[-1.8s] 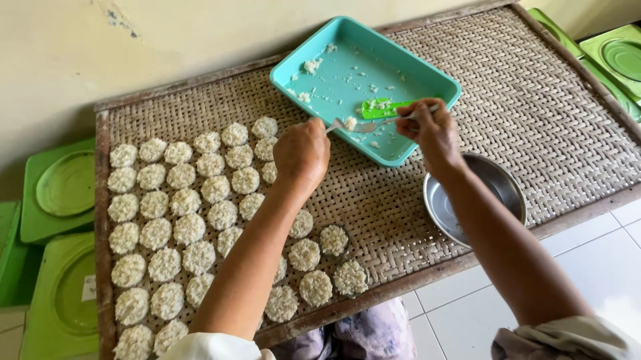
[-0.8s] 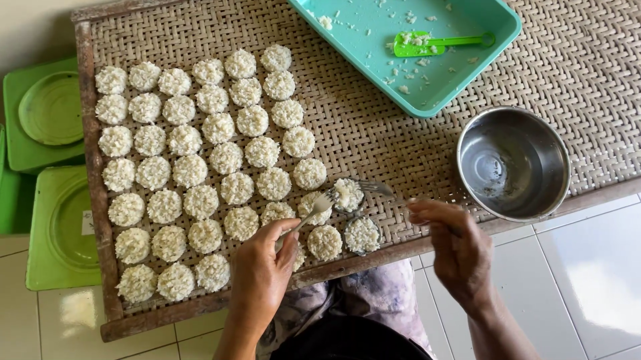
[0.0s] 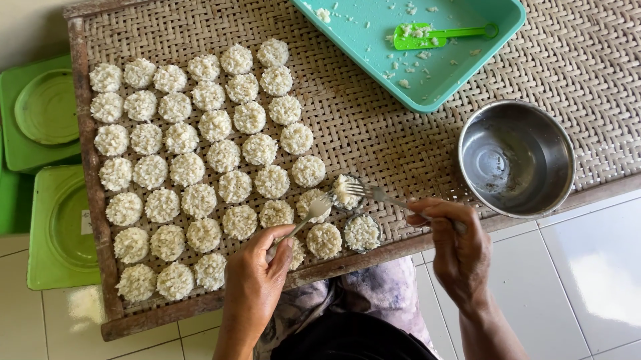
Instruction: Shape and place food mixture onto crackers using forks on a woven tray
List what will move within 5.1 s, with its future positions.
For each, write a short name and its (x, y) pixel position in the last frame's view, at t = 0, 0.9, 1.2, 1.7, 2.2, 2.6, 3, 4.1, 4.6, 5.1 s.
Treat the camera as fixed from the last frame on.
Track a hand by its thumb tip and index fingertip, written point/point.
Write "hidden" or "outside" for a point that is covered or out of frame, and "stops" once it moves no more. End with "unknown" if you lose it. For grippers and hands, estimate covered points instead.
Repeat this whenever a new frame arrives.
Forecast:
metal fork: (303, 222) (305, 218) (305, 218) (306, 216) (309, 210) (304, 215) (304, 216) (307, 225) (308, 222) (300, 217)
metal fork: (396, 202) (402, 194) (392, 187) (386, 186) (386, 185) (379, 191) (392, 203) (397, 197) (384, 207) (392, 197)
left hand: (292, 248)/(290, 229) (293, 239)/(290, 222) (295, 243)/(292, 224) (296, 236)/(294, 220) (299, 230)/(295, 214) (295, 235)/(291, 219) (293, 236)/(290, 219) (294, 247)/(292, 229) (295, 244)/(294, 225) (286, 244)/(282, 223)
right hand: (432, 216)/(428, 209) (431, 206)/(429, 199) (420, 199)/(414, 189) (408, 202)/(404, 195) (412, 199)/(408, 192) (403, 207)/(399, 201) (421, 218)/(416, 212) (424, 210)/(418, 205) (410, 217)/(407, 212) (421, 206)/(418, 200)

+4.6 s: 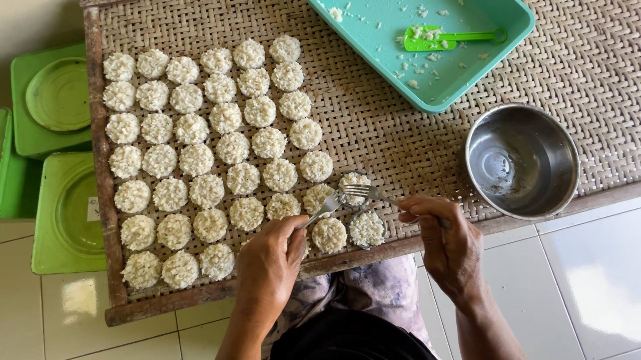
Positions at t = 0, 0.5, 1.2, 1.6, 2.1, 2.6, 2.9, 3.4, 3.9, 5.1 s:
metal fork: (316, 216) (308, 211) (311, 80) outside outside (332, 38) (337, 228) (334, 244) (334, 244) (329, 246)
metal fork: (393, 202) (400, 193) outside outside outside (423, 2) (415, 198) (403, 227) (421, 231) (417, 227)
clump of sticky rice: hidden hidden outside outside outside (372, 13) (368, 204) (368, 221) (364, 220) (362, 225)
left hand: (301, 237)/(301, 219) (293, 236)/(290, 216) (291, 103)/(290, 87) outside (300, 4)/(298, 10) (309, 57)/(307, 47) (317, 244)/(319, 230) (315, 271)/(314, 251) (316, 272)/(316, 252) (309, 277)/(310, 256)
right hand: (418, 213)/(416, 208) (429, 202)/(427, 196) outside outside outside outside/(475, 14) (460, 195)/(451, 192) (441, 248)/(435, 242) (463, 246)/(460, 240) (459, 248)/(456, 245)

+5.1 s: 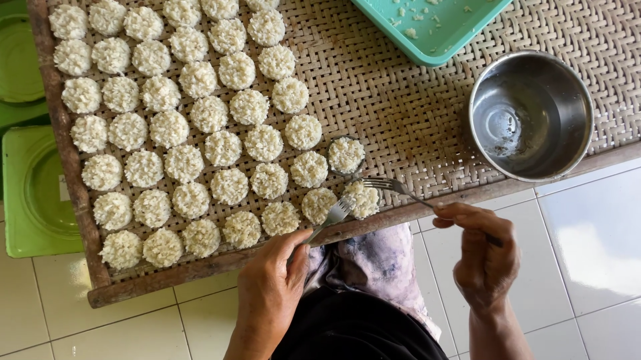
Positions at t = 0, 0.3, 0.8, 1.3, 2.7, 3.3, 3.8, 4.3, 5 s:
metal fork: (325, 223) (320, 223) (316, 229) (323, 230) outside outside outside outside outside
metal fork: (421, 201) (421, 201) (410, 206) (412, 211) outside outside outside outside outside
left hand: (306, 256)/(306, 234) (300, 256)/(300, 233) (296, 260)/(297, 238) (302, 259)/(301, 239) outside outside outside outside outside
right hand: (466, 223)/(464, 220) (464, 224)/(461, 223) (454, 227)/(449, 227) (457, 225)/(450, 219) outside outside outside outside outside

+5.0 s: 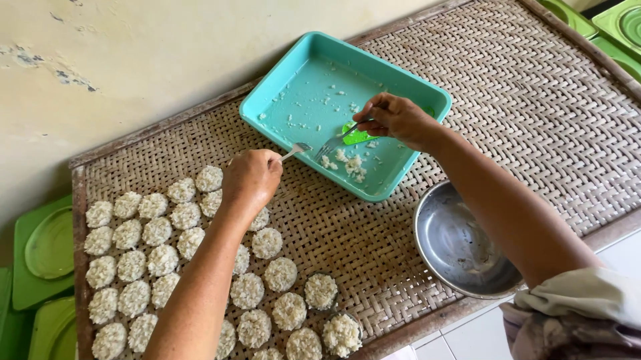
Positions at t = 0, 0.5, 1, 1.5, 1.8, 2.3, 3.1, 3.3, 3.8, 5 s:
metal fork: (289, 154) (309, 161) (319, 176) (333, 200) (340, 202) (310, 252) (277, 347) (275, 342) outside outside
metal fork: (349, 131) (376, 130) (394, 133) (406, 167) (405, 169) (411, 188) (367, 314) (368, 326) (361, 317) (352, 338)
left hand: (275, 167)/(280, 162) (295, 174)/(299, 177) (304, 186)/(307, 187) (312, 206)/(317, 198) (320, 210)/(325, 201) (287, 274)/(292, 252) outside/(262, 353) outside/(260, 345) outside outside
right hand: (371, 109)/(368, 107) (403, 112)/(398, 110) (427, 114)/(422, 112) (427, 143)/(421, 145) (428, 142)/(421, 142) (454, 163)/(450, 163) (407, 333)/(401, 327) (409, 334)/(401, 327) (399, 324)/(393, 321) (385, 354)/(379, 352)

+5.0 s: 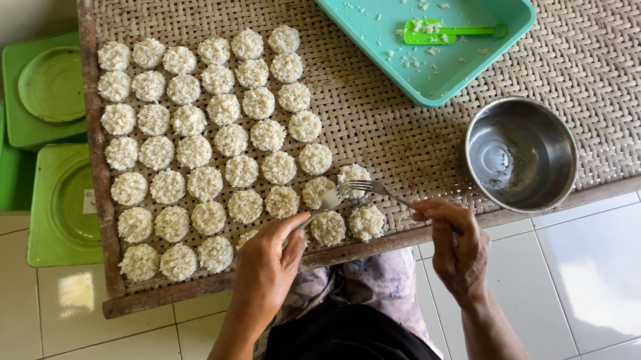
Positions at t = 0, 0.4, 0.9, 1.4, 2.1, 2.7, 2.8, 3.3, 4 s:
metal fork: (316, 212) (314, 211) (311, 207) (319, 212) (315, 201) (346, 130) (358, 108) (386, 5) (336, 14)
metal fork: (403, 200) (415, 202) (410, 203) (392, 203) (387, 178) (540, 44) (539, 19) outside outside
green plastic spatula: (450, 31) (450, 31) (450, 31) (450, 31) (450, 31) (450, 31) (450, 31) (450, 31) outside
left hand: (302, 237)/(301, 215) (297, 235)/(297, 213) (297, 234)/(295, 210) (304, 237)/(303, 218) (301, 224)/(302, 203) (326, 156)/(329, 132) (342, 133)/(342, 112) (402, 0)/(401, 25) (340, 14)/(345, 30)
right hand: (433, 216)/(431, 211) (447, 217)/(446, 212) (441, 223)/(439, 221) (422, 224)/(422, 220) (414, 198)/(411, 195) (591, 40)/(591, 33) (587, 13)/(588, 6) (425, 29)/(411, 23) outside

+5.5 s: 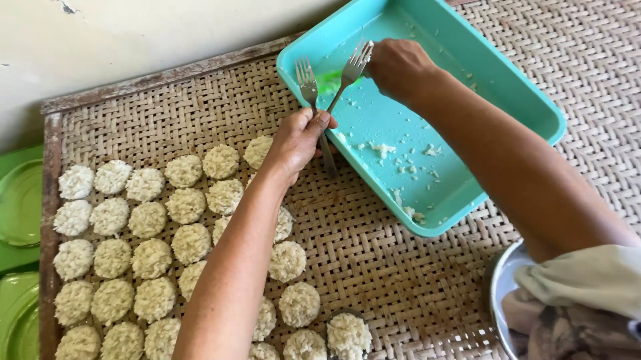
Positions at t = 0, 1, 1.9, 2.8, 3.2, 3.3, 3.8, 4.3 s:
metal fork: (316, 112) (321, 114) (326, 113) (328, 112) (330, 113) (328, 113) (328, 115) (310, 162)
metal fork: (339, 94) (344, 97) (349, 98) (352, 97) (353, 98) (351, 98) (353, 97) (314, 120)
green plastic spatula: (346, 77) (448, 102) (537, 123) (499, 131) (553, 121) (528, 133) (454, 174) (489, 156)
left hand: (327, 115)/(333, 127) (328, 117)/(336, 126) (334, 117)/(341, 131) (336, 118)/(344, 132) (338, 118)/(345, 132) (337, 118)/(344, 132) (336, 117)/(343, 128) (308, 135)/(319, 153)
right hand: (386, 65)/(361, 70) (488, 94)/(463, 95) (555, 116)/(521, 112) (532, 126)/(502, 123) (569, 115)/(560, 112) (543, 129)/(526, 122) (465, 159)/(450, 168) (500, 147)/(486, 149)

